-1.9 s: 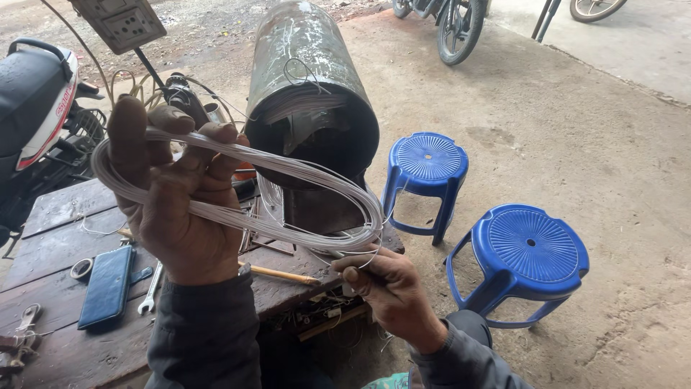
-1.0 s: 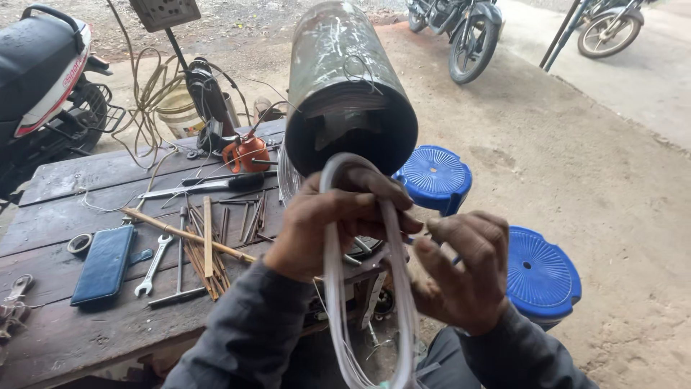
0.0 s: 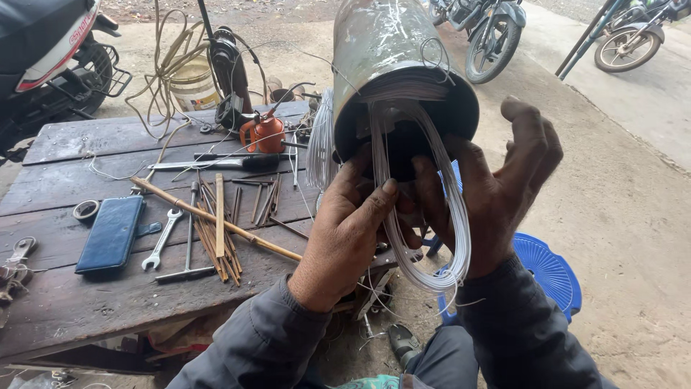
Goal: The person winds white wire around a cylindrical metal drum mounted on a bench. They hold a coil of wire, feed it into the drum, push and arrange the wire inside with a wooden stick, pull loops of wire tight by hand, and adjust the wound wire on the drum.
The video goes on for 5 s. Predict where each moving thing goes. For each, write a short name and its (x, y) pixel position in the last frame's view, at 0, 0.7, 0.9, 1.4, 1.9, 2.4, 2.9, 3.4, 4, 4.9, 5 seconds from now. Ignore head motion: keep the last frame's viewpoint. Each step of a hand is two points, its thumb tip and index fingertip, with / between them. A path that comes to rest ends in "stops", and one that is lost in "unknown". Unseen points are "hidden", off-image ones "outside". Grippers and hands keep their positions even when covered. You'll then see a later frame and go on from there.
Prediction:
coil of white wire: (419, 197) (453, 181) (466, 183) (462, 183) (439, 168) (418, 156) (430, 158) (433, 155) (422, 153) (417, 147) (418, 147)
left hand: (389, 187)/(395, 154) (402, 200)/(393, 146) (469, 172)/(423, 125) (436, 149)/(428, 131) (402, 138)/(405, 108) (390, 136)/(382, 97) (397, 142)/(387, 122) (384, 134)/(380, 126) (394, 135)/(386, 104) (387, 174)/(393, 130) (391, 175)/(396, 133)
right hand: (418, 155)/(451, 142) (472, 128)/(475, 126) (483, 134)/(489, 137) (479, 136)/(491, 120) (459, 121)/(471, 113) (424, 116)/(446, 95) (447, 128)/(462, 102) (444, 121)/(450, 113) (450, 126)/(472, 92) (439, 173)/(438, 141) (438, 170)/(439, 144)

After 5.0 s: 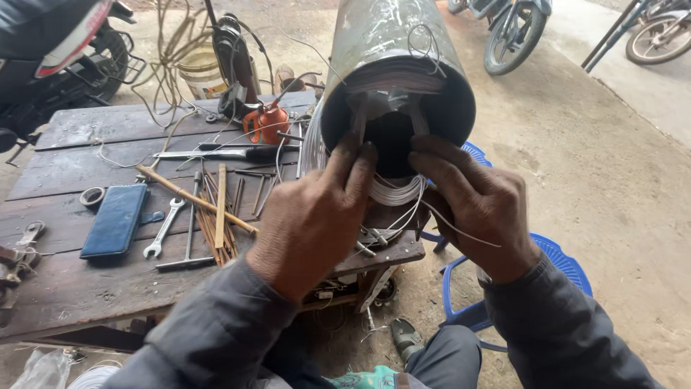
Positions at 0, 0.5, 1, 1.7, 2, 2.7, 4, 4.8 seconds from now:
coil of white wire: (391, 160) (397, 140) (390, 146) (400, 127) (407, 128) (406, 114) hidden (388, 101)
left hand: (359, 191)/(366, 144) (363, 151)/(360, 147) (358, 172)/(367, 150) (364, 182)/(390, 145) (363, 174)/(392, 153) (373, 181)/(391, 143) (388, 201)/(408, 179) (282, 239)/(280, 199)
right hand: (414, 186)/(414, 158) (417, 145)/(418, 115) (413, 181)/(415, 144) (434, 169)/(419, 132) (432, 166)/(424, 138) (435, 197)/(432, 160) (429, 175)/(426, 136) (421, 186)/(473, 159)

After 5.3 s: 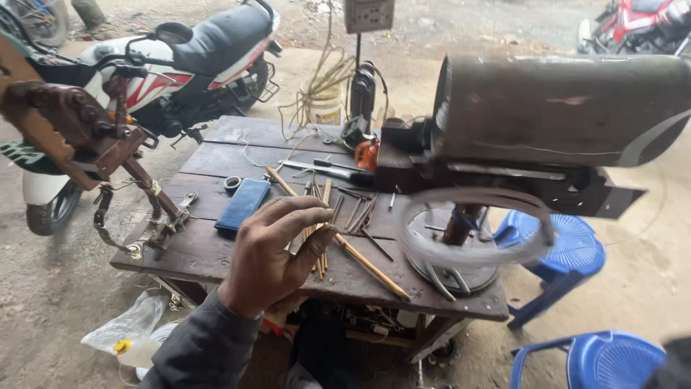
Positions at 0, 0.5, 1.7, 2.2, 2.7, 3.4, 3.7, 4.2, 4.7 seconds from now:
coil of white wire: (515, 162) (515, 162) (518, 155) (506, 147) (511, 143) (502, 162) stops
cylindrical metal drum on swivel stand: (530, 121) (522, 112) (540, 125) (532, 115) (527, 118) (519, 112) stops
long bamboo stick: (335, 236) (335, 236) (335, 236) (335, 236) (335, 236) (343, 185) (429, 299) (462, 234) outside
short flat wooden stick: (325, 200) (325, 200) hidden hidden hidden (313, 165) (288, 186) stops
left hand: (331, 231)/(328, 214) (442, 258)/(448, 223) (491, 160)/(492, 111) (471, 151)/(479, 96) (446, 157)/(447, 106) (365, 196)/(366, 195) outside/(480, 371) outside (459, 225)/(452, 170)

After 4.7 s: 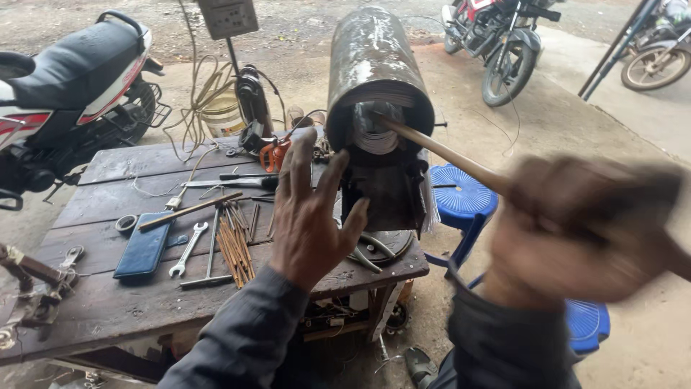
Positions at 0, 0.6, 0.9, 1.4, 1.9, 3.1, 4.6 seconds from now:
long bamboo stick: (518, 192) (524, 129) (514, 105) (514, 110) (503, 187) (524, 177) (506, 167)
left hand: (361, 203)/(339, 154) (376, 195)/(366, 134) (370, 193)/(360, 134) (362, 198)/(360, 139) (358, 194)/(351, 129) (369, 195)/(348, 125) (351, 121)/(348, 70)
right hand: (642, 215)/(578, 198) (577, 106)/(494, 122) (608, 99)/(554, 56) (587, 100)/(457, 117) (578, 173)/(460, 155) (497, 126)/(470, 119) (511, 129)/(472, 124)

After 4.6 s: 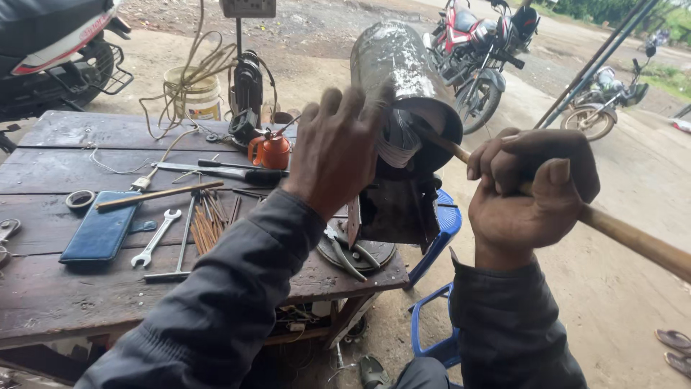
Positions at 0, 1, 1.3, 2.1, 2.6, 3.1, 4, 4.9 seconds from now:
long bamboo stick: (556, 203) (533, 242) (530, 191) (545, 248) (552, 234) (537, 192) (508, 217) (299, 257)
left hand: (375, 132)/(385, 83) (413, 175)/(412, 158) (418, 168)/(408, 161) (414, 178)/(418, 150) (417, 181)/(419, 178) (413, 192)/(421, 156) (416, 197)/(420, 168) (307, 355)/(305, 339)
right hand: (559, 169)/(509, 157) (567, 217)/(503, 215) (645, 191)/(551, 184) (580, 233)/(519, 226) (586, 190)/(522, 193) (499, 118)/(465, 147) (522, 161)/(484, 187) (287, 258)/(294, 251)

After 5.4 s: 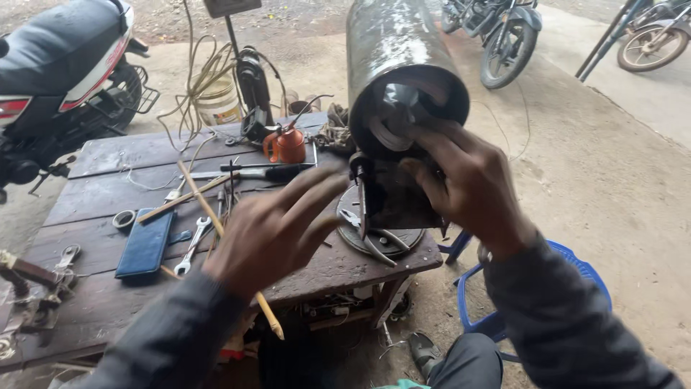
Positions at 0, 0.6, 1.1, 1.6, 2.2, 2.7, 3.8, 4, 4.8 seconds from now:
coil of white wire: (394, 130) (401, 124) (396, 123) (389, 129) (391, 120) (397, 115) (403, 114) stops
cylindrical metal drum on swivel stand: (404, 70) (404, 70) (404, 70) (409, 68) (403, 67) (408, 64) (411, 78) (414, 74) (417, 78)
metal pliers: (370, 234) (370, 234) (370, 234) (370, 234) (370, 234) (370, 234) (370, 234) (389, 242) (432, 299)
bundle of translucent white plastic strips: hidden hidden hidden hidden hidden hidden (308, 262) (344, 183) (344, 183)
left hand: (341, 226)/(339, 179) (402, 155)/(392, 106) (385, 141)/(389, 101) (390, 147)/(385, 39) (383, 130)/(379, 53) (386, 117)/(389, 48) (374, 115)/(442, 51) (368, 160)/(397, 58) (393, 123)/(458, 22)
right hand: (411, 168)/(414, 135) (393, 158)/(392, 141) (402, 142)/(393, 129) (394, 143)/(470, 36) (402, 119)/(457, 66) (433, 129)/(441, 132) (328, 272)/(336, 273) (321, 231)/(339, 227) (441, 327)/(438, 323)

